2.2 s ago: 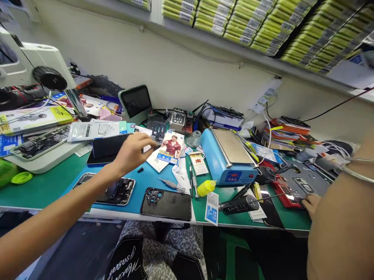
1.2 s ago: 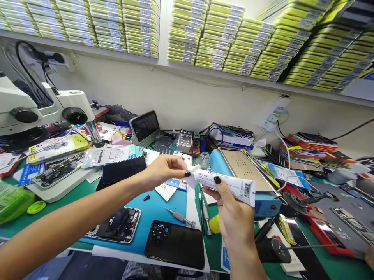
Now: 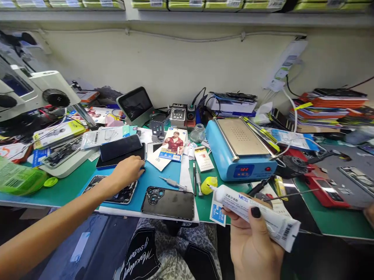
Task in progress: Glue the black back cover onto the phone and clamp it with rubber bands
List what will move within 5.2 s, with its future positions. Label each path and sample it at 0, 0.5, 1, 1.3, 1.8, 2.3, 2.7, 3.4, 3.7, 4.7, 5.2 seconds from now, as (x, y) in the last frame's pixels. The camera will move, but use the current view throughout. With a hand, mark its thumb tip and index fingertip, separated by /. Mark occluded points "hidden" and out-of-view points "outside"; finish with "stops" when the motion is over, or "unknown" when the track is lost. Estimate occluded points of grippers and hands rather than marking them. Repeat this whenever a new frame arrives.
white glue tube: (256, 215) (239, 215) (241, 219) (240, 218) (251, 226) (243, 221) (231, 237) (238, 256) (242, 265) (198, 145) (195, 147)
small black glue cap: (142, 167) (184, 184) (194, 202) (197, 204) (200, 207) (201, 203) (189, 224) hidden hidden hidden hidden
small white tissue wad: (189, 150) (189, 150) (189, 150) (189, 150) (189, 150) (189, 150) (189, 150) (189, 150) (189, 150) (189, 150) (179, 157)
left hand: (144, 170)/(143, 173) (180, 183)/(184, 185) (192, 198)/(192, 203) (193, 198)/(193, 201) (195, 201)/(198, 205) (197, 212)/(202, 202) (187, 223)/(192, 224) unknown
right hand: (251, 202)/(254, 198) (248, 209)/(242, 203) (248, 212)/(243, 203) (246, 210)/(242, 202) (248, 218)/(246, 211) (238, 216)/(236, 212) (225, 229)/(224, 226) unknown

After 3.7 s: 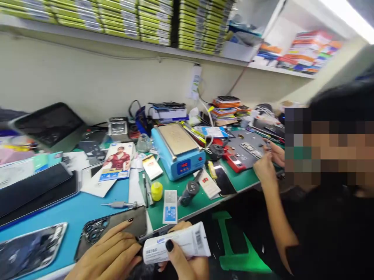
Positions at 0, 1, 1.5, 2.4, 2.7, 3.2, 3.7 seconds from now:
white glue tube: (176, 245) (137, 153) (139, 155) (143, 158) stops
small white tissue wad: (138, 162) (138, 162) (124, 172) (81, 205) (79, 216) (108, 211) (76, 198)
phone back cover, black inside and silver outside: (112, 232) (118, 227) (111, 227) (99, 230) (97, 229) (92, 233) (82, 236)
left hand: (128, 260)/(138, 252) (70, 255)/(79, 214) (58, 251)/(67, 216) (38, 251)/(37, 240) (38, 250)/(39, 236) (31, 252)/(27, 236) (3, 271)/outside
right hand: (167, 242)/(165, 240) (137, 156)/(141, 152) unknown

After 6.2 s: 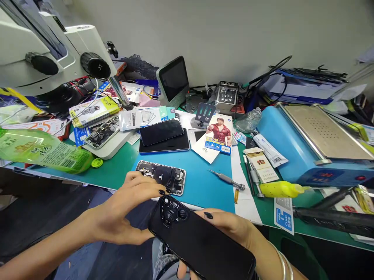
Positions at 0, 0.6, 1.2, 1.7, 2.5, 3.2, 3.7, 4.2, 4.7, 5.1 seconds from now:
phone back cover, black inside and silver outside: (202, 241) (241, 223) (238, 223) (237, 222) (246, 225) (243, 227) (245, 229) (232, 210) (203, 173) (171, 161)
left hand: (155, 218)/(164, 195) (169, 180)/(174, 180) (171, 212)/(180, 190) (168, 217)/(182, 187) (163, 188)/(171, 171) (171, 172)/(171, 177) (169, 180)/(173, 179) (175, 217)/(178, 186) (188, 218)/(183, 182) (185, 211)/(183, 181)
right hand: (203, 216)/(180, 241) (269, 225)/(224, 214) (264, 226)/(223, 213) (265, 223)/(222, 211) (271, 227)/(228, 211) (269, 230)/(225, 216) (271, 232)/(226, 217) (255, 214)/(218, 204) (208, 184)/(204, 163) (174, 171)/(169, 151)

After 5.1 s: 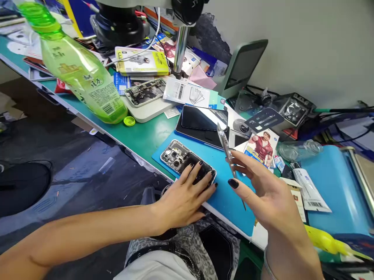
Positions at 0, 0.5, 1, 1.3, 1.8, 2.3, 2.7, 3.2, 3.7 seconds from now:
phone back cover, black inside and silver outside: (230, 163) (261, 174) (250, 173) (234, 164) (186, 164) (184, 163) (193, 165) (220, 177) (242, 203)
left hand: (206, 213)/(215, 184) (200, 212)/(213, 184) (206, 210)/(217, 183) (197, 215)/(204, 199) (169, 167)/(169, 141) (171, 162)/(173, 144) (168, 160)/(172, 133) (188, 165)/(213, 139) (221, 191)/(228, 142)
right hand: (231, 177)/(232, 151) (263, 189)/(263, 163) (250, 183)/(249, 158) (232, 179)/(234, 155) (191, 176)/(186, 163) (189, 176)/(184, 163) (200, 179)/(194, 165) (226, 196)/(221, 185) (249, 224)/(242, 210)

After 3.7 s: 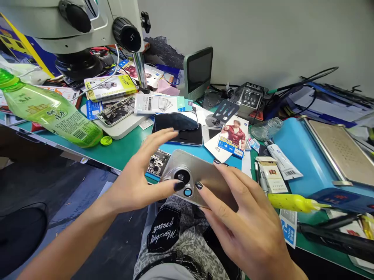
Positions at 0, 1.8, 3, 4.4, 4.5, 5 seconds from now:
phone back cover, black inside and silver outside: (198, 182) (209, 183) (178, 172) (171, 171) (172, 172) (167, 172)
left hand: (178, 176)/(177, 135) (108, 193)/(104, 192) (150, 166)/(143, 151) (151, 162)/(151, 151) (154, 164)/(158, 150) (157, 168)/(162, 160)
right hand: (211, 200)/(200, 189) (197, 184)/(188, 171) (173, 172)/(165, 163) (170, 173)/(164, 165) (169, 173)/(163, 165) (167, 175)/(163, 166)

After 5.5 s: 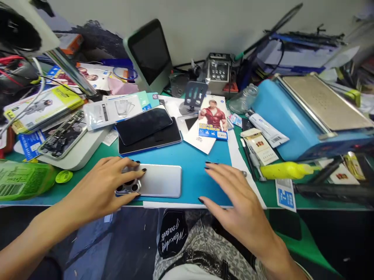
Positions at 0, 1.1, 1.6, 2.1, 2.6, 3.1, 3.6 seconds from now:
phone back cover, black inside and silver outside: (150, 180) (150, 180) (150, 180) (159, 180) (154, 186) (187, 223) (242, 263)
opened phone body: (150, 183) (150, 183) (150, 183) (159, 182) (153, 187) (191, 232) outside
left hand: (137, 189)/(145, 175) (153, 193)/(157, 179) (161, 193)/(166, 180) (153, 191)/(155, 167) (156, 182)/(152, 189) (217, 245)/(200, 249) (302, 266)/(279, 260)
right hand: (205, 192)/(204, 170) (189, 206)/(176, 200) (179, 188)/(180, 170) (170, 189)/(174, 168) (171, 190)/(178, 184) (238, 240)/(236, 224) (323, 261)/(313, 259)

